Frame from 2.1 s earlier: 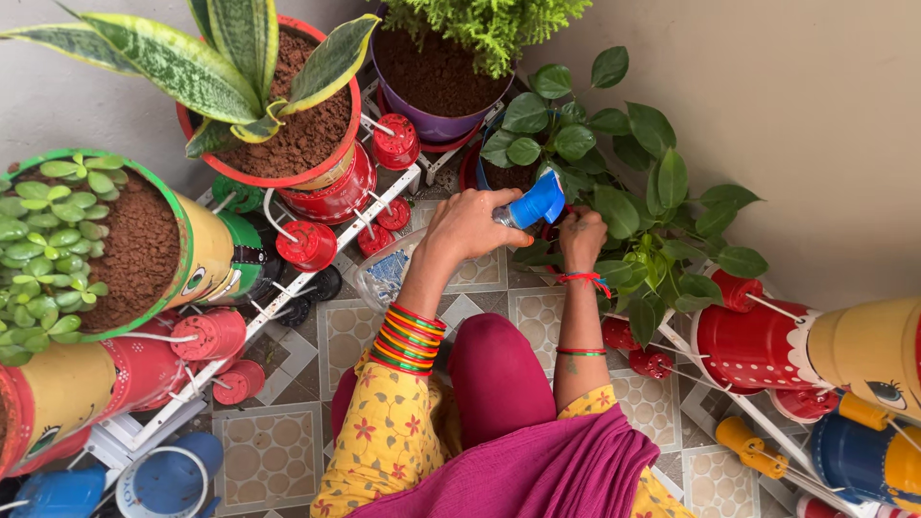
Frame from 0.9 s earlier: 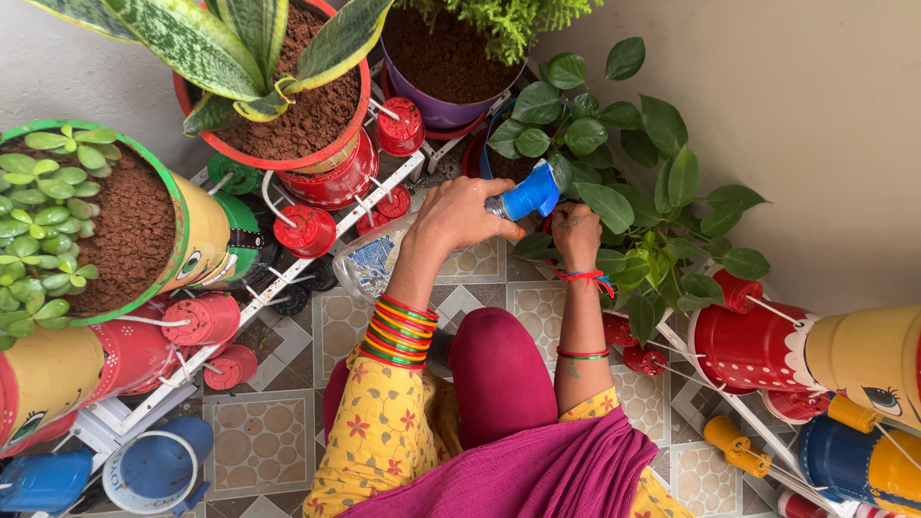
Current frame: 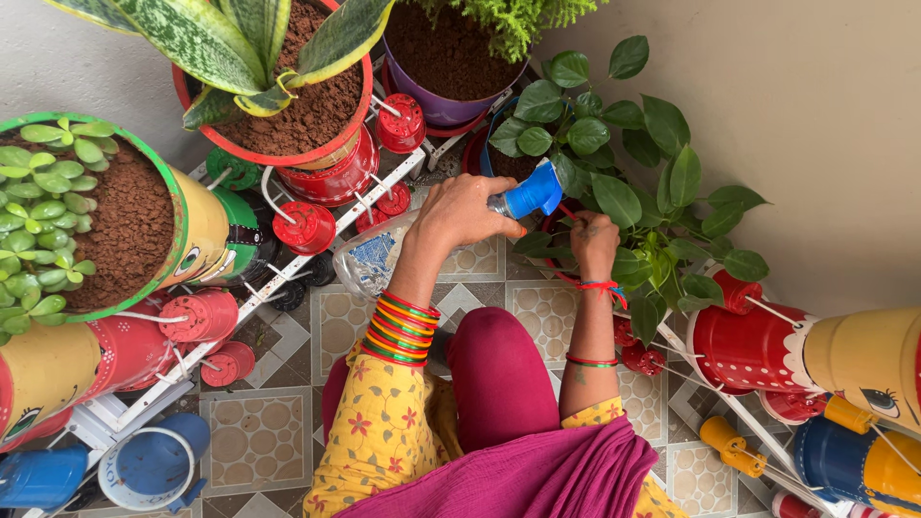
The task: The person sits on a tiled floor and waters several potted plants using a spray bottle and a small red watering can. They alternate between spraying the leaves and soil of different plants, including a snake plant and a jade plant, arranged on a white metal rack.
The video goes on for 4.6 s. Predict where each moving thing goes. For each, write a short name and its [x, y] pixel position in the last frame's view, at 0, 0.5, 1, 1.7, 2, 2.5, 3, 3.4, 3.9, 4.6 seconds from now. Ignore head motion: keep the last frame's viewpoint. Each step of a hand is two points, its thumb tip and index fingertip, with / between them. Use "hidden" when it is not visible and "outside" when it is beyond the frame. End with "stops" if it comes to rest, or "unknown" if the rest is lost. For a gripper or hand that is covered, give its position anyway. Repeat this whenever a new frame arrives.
right hand: [581, 220]/[578, 212] [544, 222]/[546, 219] [556, 222]/[558, 216] [574, 213]/[574, 205] [545, 204]/[555, 208] [554, 211]/[560, 203] [573, 200]/[567, 196] [577, 193]/[574, 188] [586, 196]/[579, 189] [587, 197]/[578, 185]

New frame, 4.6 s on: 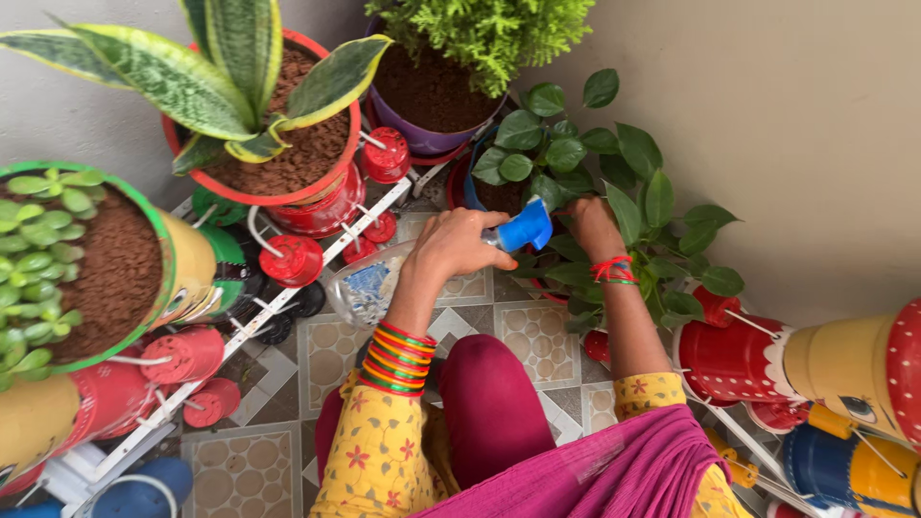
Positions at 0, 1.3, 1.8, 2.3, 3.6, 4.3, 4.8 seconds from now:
right hand: [575, 222]/[566, 210] [547, 224]/[545, 217] [543, 226]/[550, 221] [537, 208]/[540, 205] [567, 220]/[574, 205] [567, 231]/[572, 213] [582, 220]/[591, 186]

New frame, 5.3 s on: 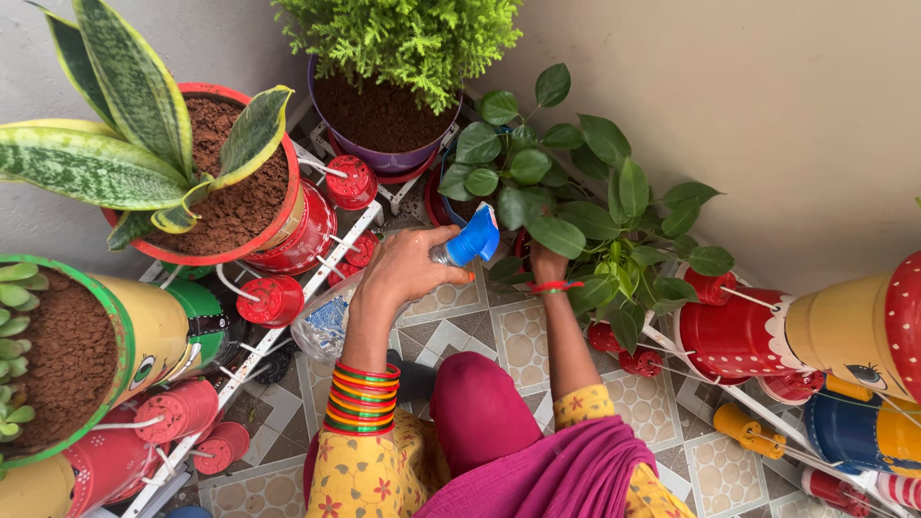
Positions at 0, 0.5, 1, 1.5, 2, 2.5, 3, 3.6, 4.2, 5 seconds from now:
right hand: [537, 226]/[541, 207] [533, 212]/[533, 192] [547, 211]/[542, 184] [550, 187]/[553, 178] [541, 176]/[546, 159] [535, 177]/[535, 159] [566, 180]/[567, 189] [531, 235]/[536, 223] [529, 243]/[530, 236] [531, 265]/[533, 245]

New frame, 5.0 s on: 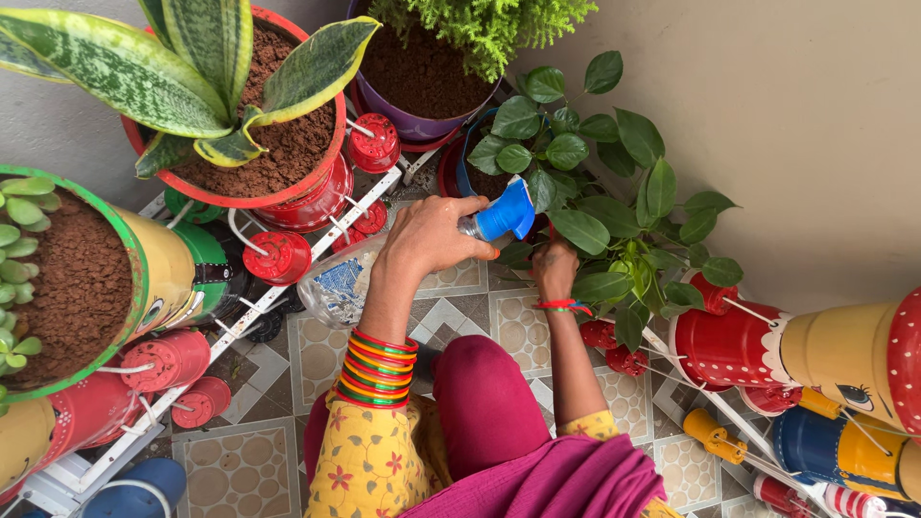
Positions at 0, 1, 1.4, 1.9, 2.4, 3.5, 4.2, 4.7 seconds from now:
right hand: [545, 250]/[550, 230] [554, 242]/[545, 213] [547, 243]/[542, 233] [535, 217]/[541, 213] [489, 208]/[494, 202] [524, 197]/[520, 203] [498, 206]/[502, 197] [498, 213]/[500, 203]

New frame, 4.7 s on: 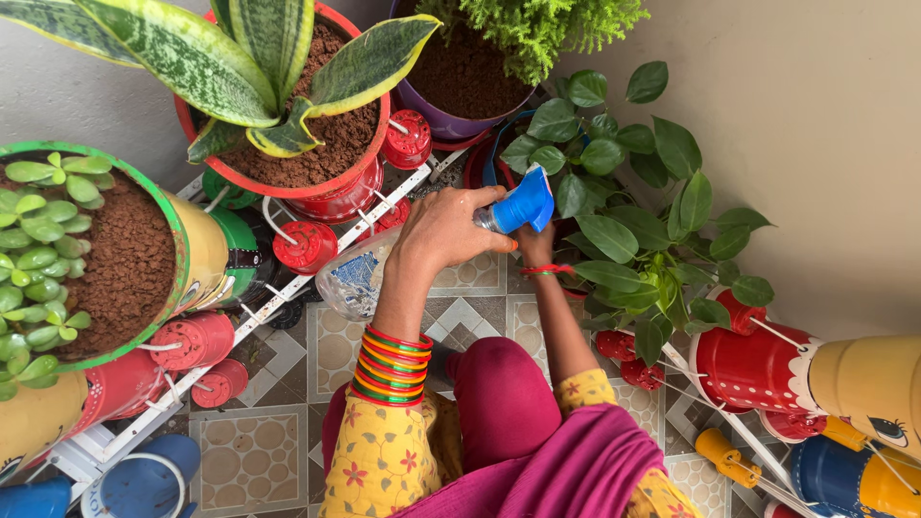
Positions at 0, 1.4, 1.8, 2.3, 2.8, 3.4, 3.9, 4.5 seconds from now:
right hand: [520, 213]/[522, 204] [563, 223]/[562, 217] [566, 233]/[562, 222] [565, 224]/[562, 223] [582, 242]/[582, 233] [565, 225]/[566, 222] [588, 199]/[581, 202] [590, 212]/[587, 215]

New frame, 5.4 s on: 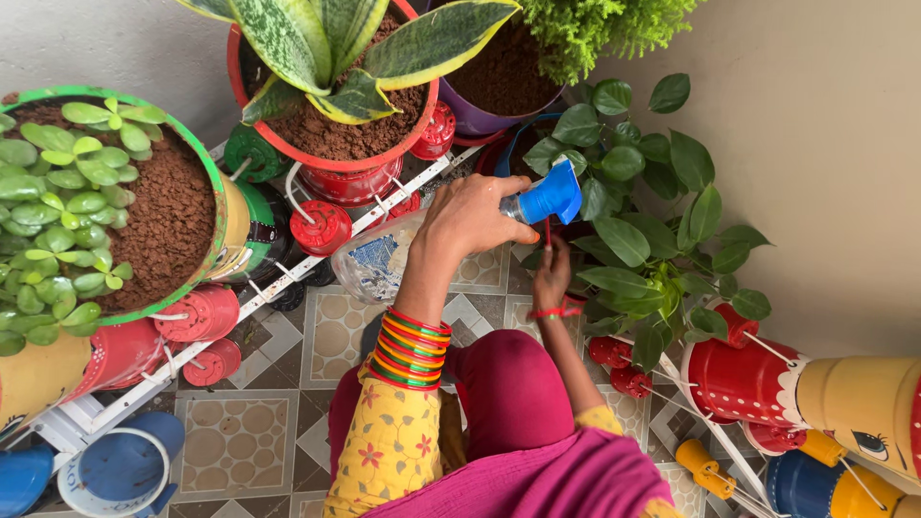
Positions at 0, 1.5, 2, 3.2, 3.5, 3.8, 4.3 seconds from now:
right hand: [548, 244]/[553, 232] [595, 150]/[598, 156] [589, 166]/[595, 163] [588, 153]/[594, 146] [583, 150]/[591, 151] [626, 126]/[596, 120] [633, 128]/[594, 124]

